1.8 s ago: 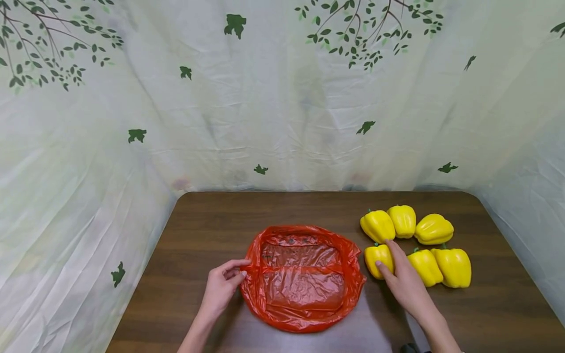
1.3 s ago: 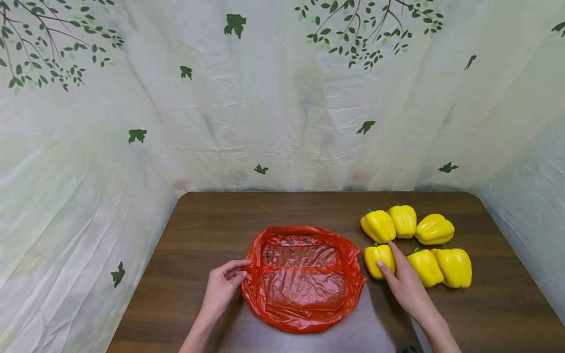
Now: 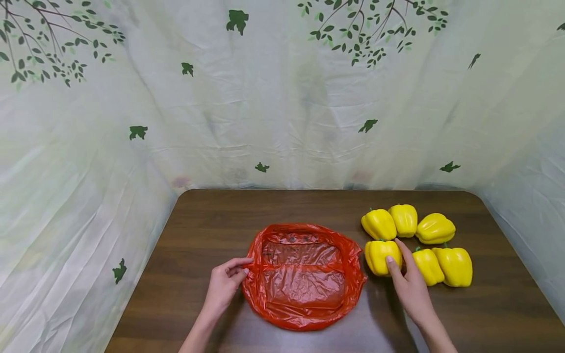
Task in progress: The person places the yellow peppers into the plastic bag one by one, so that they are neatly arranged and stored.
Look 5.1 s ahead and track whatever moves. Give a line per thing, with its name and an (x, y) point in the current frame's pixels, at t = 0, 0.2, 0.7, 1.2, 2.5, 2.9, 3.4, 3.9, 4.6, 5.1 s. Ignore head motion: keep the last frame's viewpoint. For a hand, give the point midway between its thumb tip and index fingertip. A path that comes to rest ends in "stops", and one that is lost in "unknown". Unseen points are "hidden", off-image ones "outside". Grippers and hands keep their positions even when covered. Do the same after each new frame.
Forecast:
yellow bell pepper: (382, 257) (381, 256) (372, 253) (358, 252) (322, 245) (308, 243) (295, 243) (288, 242) (284, 242) (281, 242)
right hand: (382, 246) (383, 244) (374, 244) (359, 241) (318, 233) (304, 231) (288, 231) (281, 230) (276, 231) (274, 232)

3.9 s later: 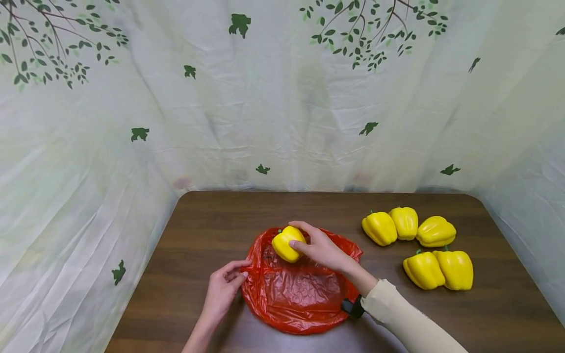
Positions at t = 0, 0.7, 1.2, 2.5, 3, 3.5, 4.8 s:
yellow bell pepper: (289, 244) (285, 244) (282, 245) (276, 247) stops
right hand: (281, 233) (277, 234) (274, 234) (274, 238) (281, 236) (292, 240) (339, 256)

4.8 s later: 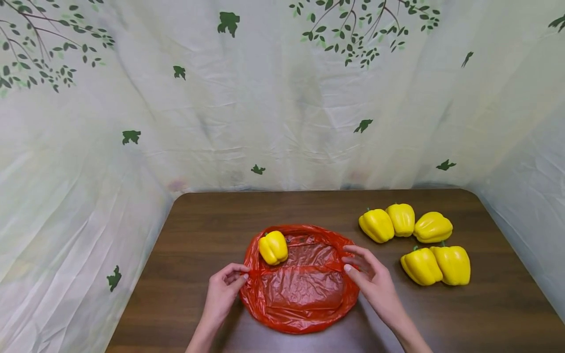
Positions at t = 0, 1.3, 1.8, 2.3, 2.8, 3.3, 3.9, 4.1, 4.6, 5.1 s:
yellow bell pepper: (422, 267) (422, 267) (422, 266) (417, 266) (409, 267) (405, 269) (407, 273) (407, 274) (404, 271) (392, 266)
right hand: (336, 255) (406, 259) (415, 255) (412, 256) (408, 255) (400, 256) (403, 264) (403, 265) (400, 262) (388, 256)

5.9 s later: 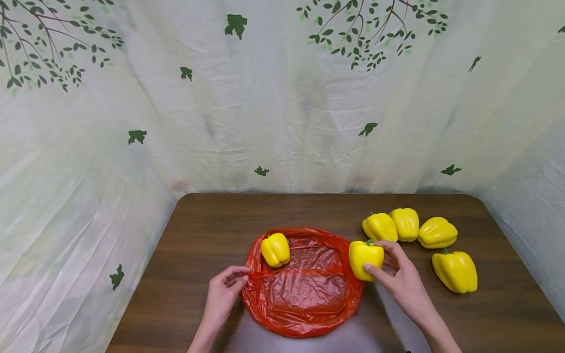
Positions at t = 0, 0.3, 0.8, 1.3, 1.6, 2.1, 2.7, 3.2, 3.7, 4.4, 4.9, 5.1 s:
yellow bell pepper: (365, 260) (355, 258) (341, 257) (331, 253) (323, 250) (316, 244) (307, 245) (303, 245) (305, 245) (303, 253) stops
right hand: (360, 252) (349, 251) (334, 249) (322, 246) (314, 244) (306, 237) (295, 238) stops

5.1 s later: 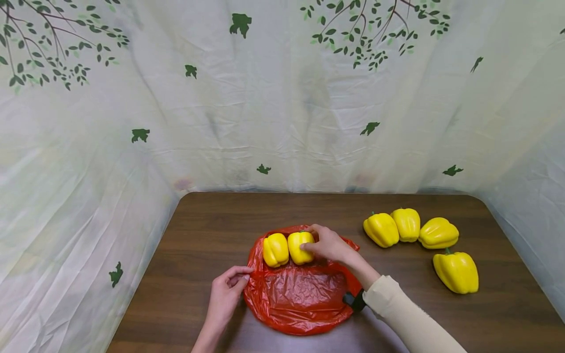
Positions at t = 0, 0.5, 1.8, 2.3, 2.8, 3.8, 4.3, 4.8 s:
right hand: (295, 239) (298, 237) (341, 235) (359, 242) (388, 247) (441, 250) (451, 252) (450, 252)

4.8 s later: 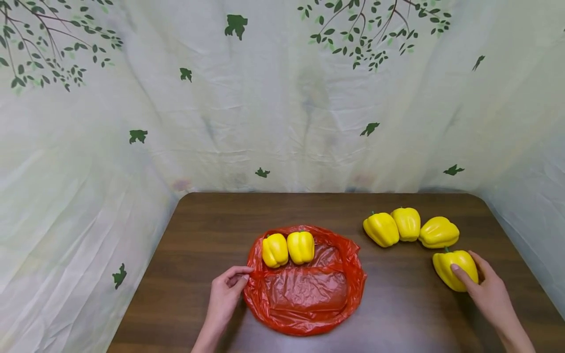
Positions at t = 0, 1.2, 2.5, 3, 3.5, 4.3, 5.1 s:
yellow bell pepper: (456, 271) (456, 273) (438, 277) (419, 271) (404, 257) (375, 238) (347, 243)
right hand: (456, 256) (455, 259) (439, 266) (419, 261) (403, 245) (374, 231) (344, 235)

